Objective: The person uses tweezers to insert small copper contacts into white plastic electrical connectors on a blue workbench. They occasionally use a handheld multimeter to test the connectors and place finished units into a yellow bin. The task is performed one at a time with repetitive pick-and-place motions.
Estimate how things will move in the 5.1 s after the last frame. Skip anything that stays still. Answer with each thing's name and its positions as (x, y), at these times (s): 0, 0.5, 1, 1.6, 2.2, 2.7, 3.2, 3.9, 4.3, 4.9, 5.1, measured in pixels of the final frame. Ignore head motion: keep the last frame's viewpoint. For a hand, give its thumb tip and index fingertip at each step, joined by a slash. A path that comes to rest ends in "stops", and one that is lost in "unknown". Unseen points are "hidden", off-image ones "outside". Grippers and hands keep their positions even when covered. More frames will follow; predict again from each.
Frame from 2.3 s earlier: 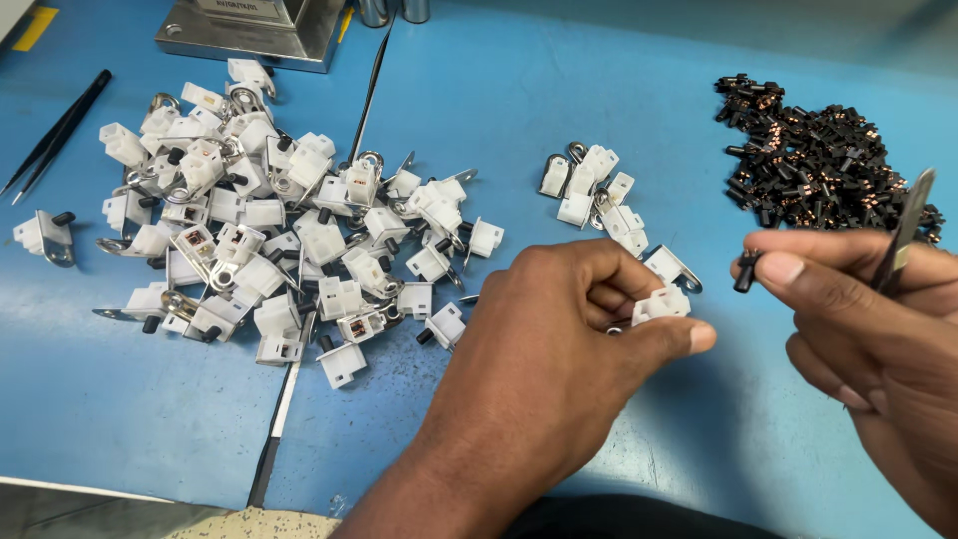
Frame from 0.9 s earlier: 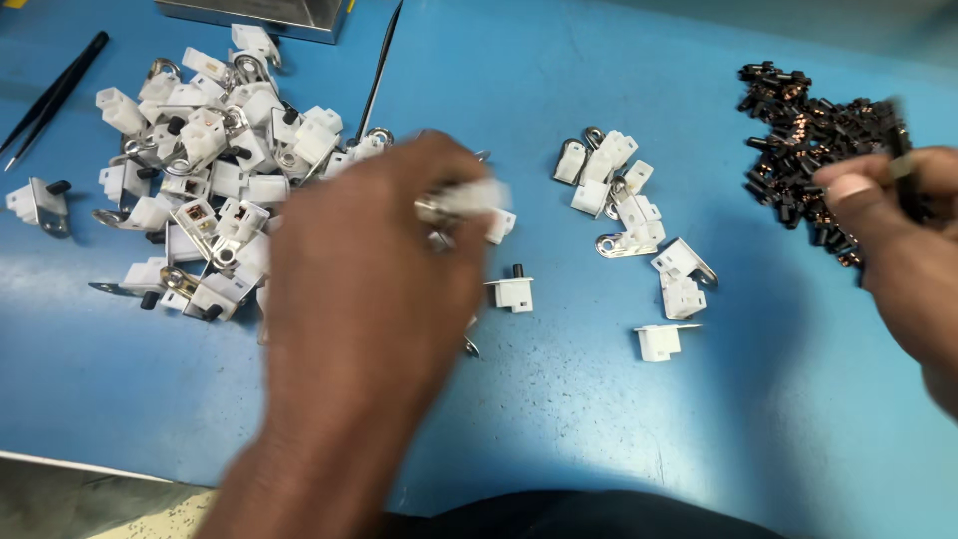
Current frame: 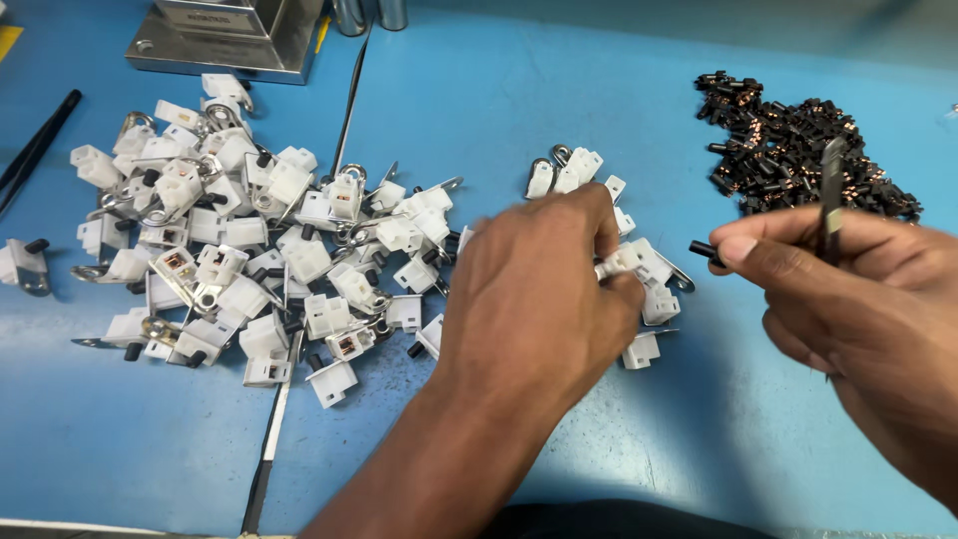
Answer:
black tweezers with worn handle: (832, 202) (740, 213) (806, 157) (784, 164) (786, 101) (806, 211) (824, 169) (807, 194) (804, 184) (776, 184) (786, 220)
white connector with metal tab: (620, 262) (623, 299) (651, 288) (613, 260) (622, 252) (634, 275) (645, 293) (619, 270) (636, 284) (462, 226) (417, 211)
black plunger with copper contact: (707, 252) hidden hidden (639, 251) (654, 240) (661, 262) hidden hidden hidden hidden hidden
left hand: (614, 298)/(592, 273) (673, 315)/(652, 280) (693, 305)/(664, 286) (648, 276)/(625, 259) (664, 262)/(639, 249) (662, 295)/(644, 281) (665, 319)/(639, 299) (656, 287)/(630, 272) (670, 302)/(630, 284) (502, 229)/(494, 167) (644, 357)/(649, 291)
right hand: (741, 248)/(725, 257) (704, 248)/(687, 264) (785, 114)/(746, 103) (872, 78)/(790, 71) (728, 144)/(705, 155) (819, 138)/(766, 140) (786, 152)/(704, 153) (887, 88)/(769, 105) (759, 170)/(680, 173) (749, 217)/(768, 199) (734, 235)/(763, 217)

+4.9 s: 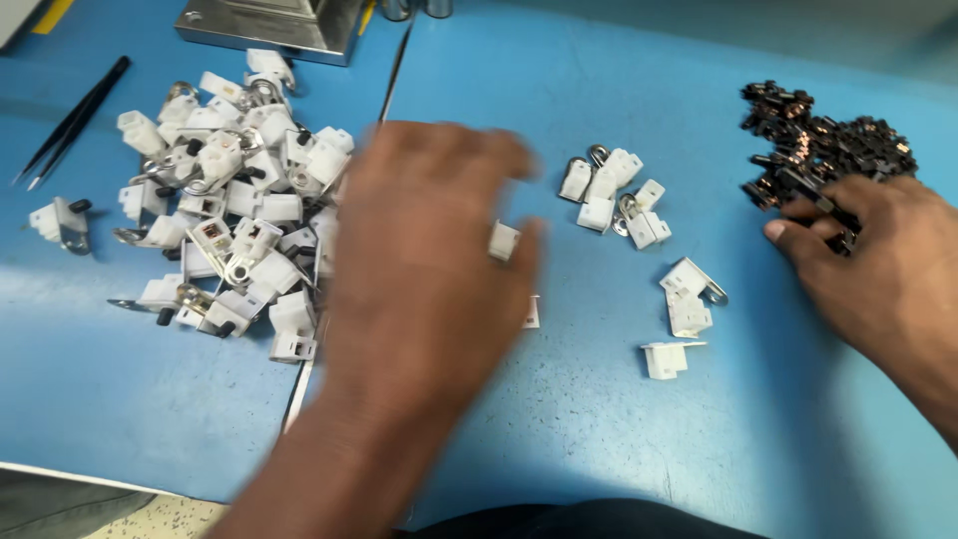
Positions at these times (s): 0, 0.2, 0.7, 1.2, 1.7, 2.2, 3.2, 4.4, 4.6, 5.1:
black tweezers with worn handle: (816, 202) (824, 240) (933, 235) (908, 298) (906, 183) (840, 236) (847, 215) (858, 233) (852, 231) (871, 210)
white connector with metal tab: (499, 218) (454, 200) stops
white connector with metal tab: (666, 359) (682, 350) (734, 320) (729, 275) (720, 288) (706, 289) (706, 278) stops
black plunger with copper contact: hidden hidden (794, 282) (764, 281) (727, 279) (712, 282) (714, 274) (721, 266) (713, 272) (710, 271)
left hand: (537, 225)/(534, 162) (668, 366)/(680, 300) (762, 331)/(731, 324) (778, 286)/(740, 275) (743, 323)/(710, 307) (748, 316)/(702, 281) (750, 303)/(708, 278) (753, 304)/(706, 278) (759, 303)/(711, 271) (739, 305)/(705, 293)
right hand: (784, 234)/(806, 216) (768, 251)/(799, 234) (817, 256)/(777, 263) (770, 268)/(781, 252) outside/(957, 95) outside/(781, 159) outside/(812, 165) outside/(836, 178) outside/(804, 182) outside/(864, 88)

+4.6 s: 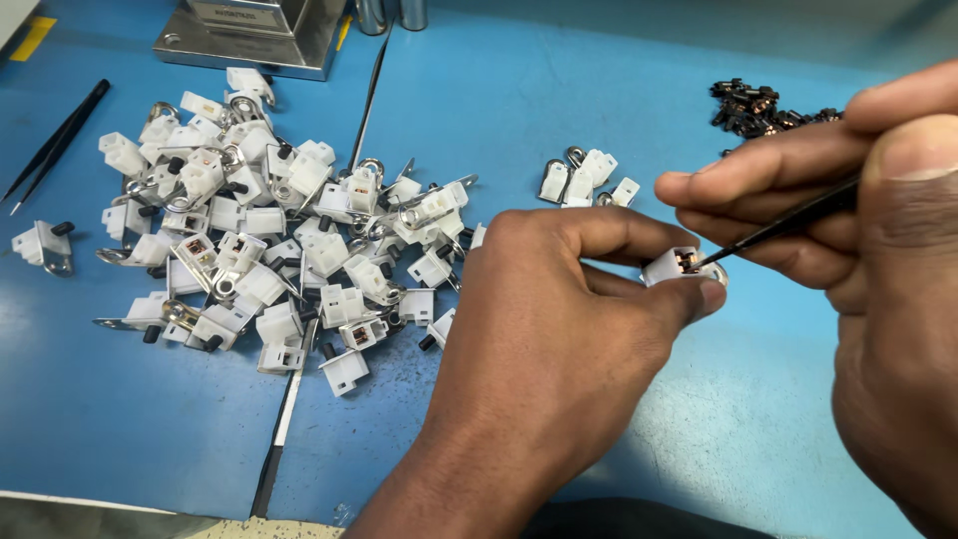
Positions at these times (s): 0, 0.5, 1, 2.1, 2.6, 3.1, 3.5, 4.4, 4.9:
black tweezers with worn handle: (808, 214) (824, 193) (788, 231) (789, 271) (862, 260) outside (922, 418) (721, 302) (678, 312)
white connector with metal tab: (677, 268) (678, 266) (676, 268) (414, 200) stops
white connector with metal tab: hidden hidden hidden hidden (685, 330) (787, 312) (775, 407) (534, 360) (584, 362)
black plunger with copper contact: hidden hidden hidden hidden (740, 296) (770, 343) (809, 407) (537, 359) hidden
left hand: (730, 289)/(686, 262) (711, 291)/(681, 283) (702, 305)/(663, 278) (689, 333)/(681, 285) (680, 340)/(674, 313) (816, 316)/(762, 310) (802, 400)/(750, 368) (577, 389)/(561, 357) (643, 390)/(606, 360)
right hand: (940, 145)/(764, 170) (947, 87)/(810, 79) (852, 127)/(700, 173) (751, 287)/(753, 265) (755, 282)/(752, 276) (837, 253)/(843, 237) (796, 378)/(790, 363) (778, 214)/(726, 190) (754, 166)/(648, 187)

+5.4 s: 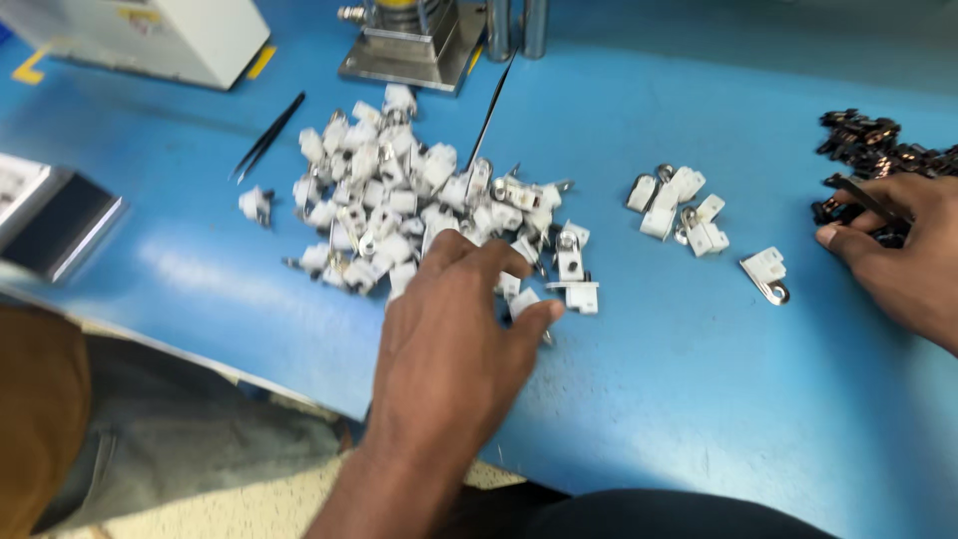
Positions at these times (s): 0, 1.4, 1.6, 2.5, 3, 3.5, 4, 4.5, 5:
black tweezers with worn handle: (868, 202) (912, 289) outside (810, 264) (932, 232) (872, 330) outside (819, 297) (832, 344)
white connector with metal tab: (765, 273) (736, 356) (732, 348) (691, 328) (555, 280) (548, 278) (540, 275) (532, 272) (532, 272)
black plunger with copper contact: hidden hidden hidden hidden hidden hidden (825, 280) (731, 394) (717, 312)
left hand: (555, 312)/(526, 275) (767, 381)/(729, 354) (769, 375)/(731, 353) (724, 364)/(694, 353) (599, 302)/(580, 266) (819, 205)/(832, 182) (754, 289)/(767, 306) (676, 365)/(697, 392) (682, 304)/(702, 338)
right hand: (831, 236)/(849, 208) (843, 303)/(855, 299) (850, 287)/(849, 298) (878, 188)/(793, 186) (867, 252)/(861, 240) (815, 333)/(825, 319) (876, 298)/(839, 287) (759, 362)/(743, 370) (737, 318)/(732, 302)

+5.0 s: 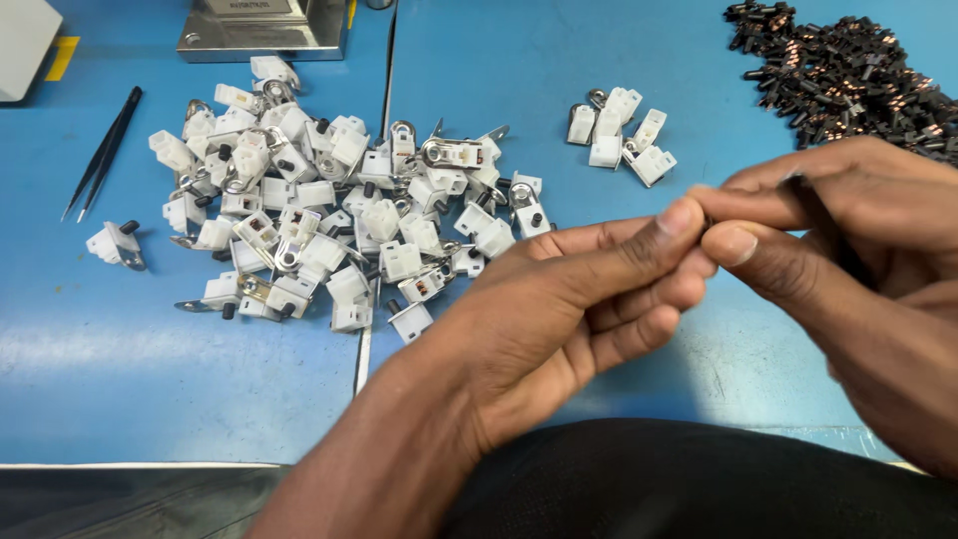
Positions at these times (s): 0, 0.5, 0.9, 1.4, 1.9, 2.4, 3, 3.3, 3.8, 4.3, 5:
black tweezers with worn handle: (826, 229) (830, 240) outside (818, 172) (805, 152) (848, 63) (744, 151) (768, 140) (755, 211) (815, 130) (725, 133)
white connector with metal tab: (651, 165) (651, 165) (723, 213) (674, 233) (685, 242) (574, 245) hidden hidden hidden hidden hidden
white connector with metal tab: (606, 151) (606, 151) (606, 151) (606, 151) (606, 151) (606, 151) (623, 171) (631, 181) (641, 194) (697, 216) (687, 253)
black plunger with copper contact: (705, 228) (760, 250) (792, 189) (685, 224) hidden hidden hidden hidden hidden hidden hidden
black plunger with copper contact: hidden hidden hidden hidden hidden hidden hidden hidden hidden (720, 194) (696, 248)
left hand: (674, 227)/(694, 259) (662, 185)/(663, 144) (744, 230)/(708, 209) (705, 247)/(674, 241) (714, 263)/(686, 255) (594, 263)/(579, 232) (594, 156)/(599, 152) (619, 190)/(612, 169) (638, 190)/(603, 181) (707, 239)/(692, 193) (716, 278)/(663, 191)
right hand: (728, 228)/(709, 214) (772, 231)/(784, 225) (810, 177)/(796, 168) (773, 202)/(749, 189) (837, 91)/(761, 98) (804, 97)/(792, 83) (722, 173)/(726, 161) (725, 186)/(730, 176) (715, 236)/(713, 232) (769, 184)/(735, 201) (728, 180)/(719, 179)

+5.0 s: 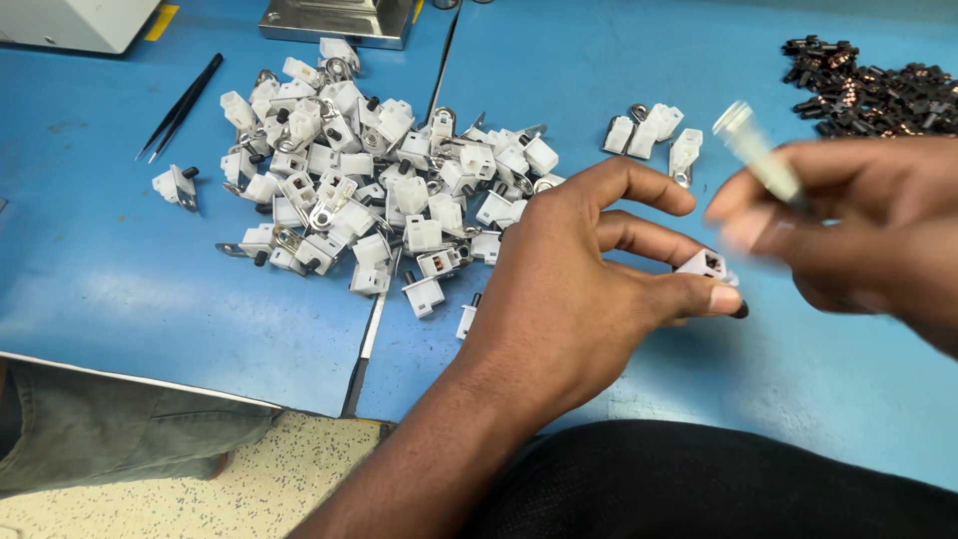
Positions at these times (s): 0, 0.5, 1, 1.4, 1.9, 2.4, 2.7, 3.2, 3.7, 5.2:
black tweezers with worn handle: (766, 162) (824, 188) (877, 71) (804, 147) (795, 144) (899, 183) (874, 195) (826, 174) (793, 159) (906, 175)
white connector with metal tab: (707, 271) (743, 248) (581, 243) (568, 315) hidden hidden hidden hidden hidden hidden
white connector with metal tab: (618, 135) (618, 135) (618, 135) (633, 139) (675, 233) (700, 240) (693, 238) (691, 239) (695, 226) (482, 167)
white connector with metal tab: (684, 153) (684, 153) (684, 153) (684, 153) (684, 153) (684, 153) (684, 153) (684, 153) hidden (688, 234)
black plunger with copper contact: hidden hidden hidden (757, 169) (747, 194) (732, 234) (722, 232) (730, 234) hidden hidden
left hand: (729, 294)/(689, 204) (773, 277)/(711, 183) (608, 244)/(588, 207) (638, 161)/(611, 138) (737, 263)/(640, 232) (752, 269)/(712, 247) (748, 279)/(705, 255) (755, 283)/(711, 266) (748, 265)/(699, 265) (734, 254)/(712, 235)
right hand: (763, 208)/(755, 209) (849, 89)/(718, 128) (830, 109)/(843, 102) (777, 174)/(783, 150) (753, 182)/(762, 167) (770, 240)/(748, 222) (888, 132)/(823, 124) (908, 79)/(803, 67) (874, 86)/(779, 98) (828, 196)/(829, 205)

